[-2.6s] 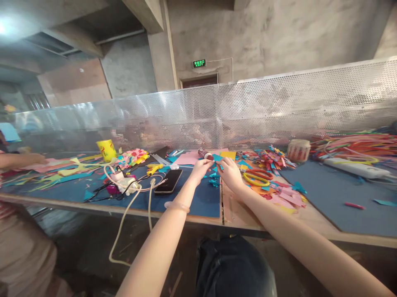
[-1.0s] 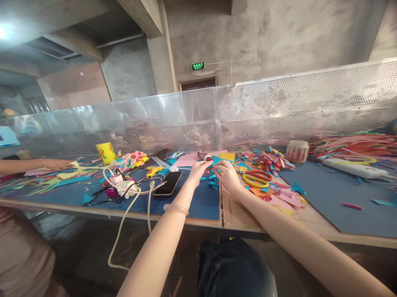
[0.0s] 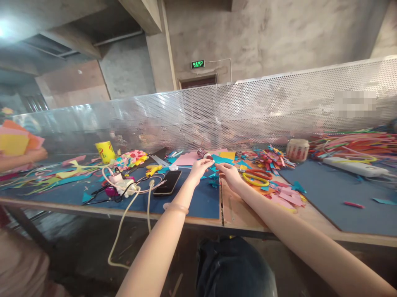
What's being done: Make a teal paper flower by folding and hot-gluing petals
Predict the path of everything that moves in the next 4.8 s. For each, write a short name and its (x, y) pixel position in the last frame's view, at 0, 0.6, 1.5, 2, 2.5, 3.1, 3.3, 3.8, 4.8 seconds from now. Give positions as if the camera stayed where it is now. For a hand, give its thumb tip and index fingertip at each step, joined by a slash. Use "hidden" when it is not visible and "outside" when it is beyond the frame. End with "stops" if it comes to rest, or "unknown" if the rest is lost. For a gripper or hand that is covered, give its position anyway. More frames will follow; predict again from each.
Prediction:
left hand: (214, 162)/(214, 162) (215, 164)/(215, 164) (216, 168)/(216, 169) (214, 165)/(214, 166) (215, 166)/(214, 166) (216, 168)/(217, 168) (217, 167)/(218, 168) (217, 167)/(218, 169) (219, 170)/(219, 170)
right hand: (216, 164)/(217, 168) (217, 164)/(217, 168) (217, 165)/(217, 168) (215, 169)/(211, 168) (216, 165)/(216, 166) (217, 164)/(216, 164) (217, 164)/(216, 164) (217, 163)/(216, 160) (217, 165)/(220, 169)

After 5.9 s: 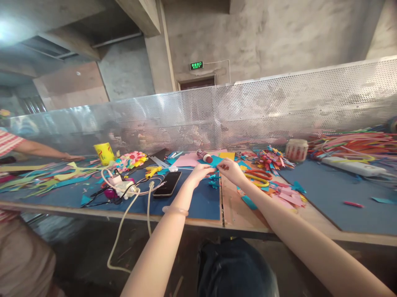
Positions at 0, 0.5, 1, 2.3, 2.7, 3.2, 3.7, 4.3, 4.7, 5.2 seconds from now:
small teal paper petal: (216, 167) (214, 164) (215, 164) (218, 168) (218, 168) (217, 168) (217, 168) (213, 170) (214, 174) (213, 176)
left hand: (216, 170)/(217, 171) (213, 164)/(214, 166) (215, 165)/(214, 167) (219, 168)/(217, 170) (219, 169)/(217, 171) (219, 170)/(218, 172) (218, 169)/(218, 171) (215, 174)/(215, 178) stops
right hand: (218, 167)/(217, 169) (217, 167)/(212, 165) (219, 164)/(214, 165) (220, 161)/(217, 166) (219, 164)/(218, 168) (217, 165)/(217, 168) (216, 165)/(217, 168) (214, 166)/(214, 172) (219, 172)/(216, 174) (216, 175)/(216, 178)

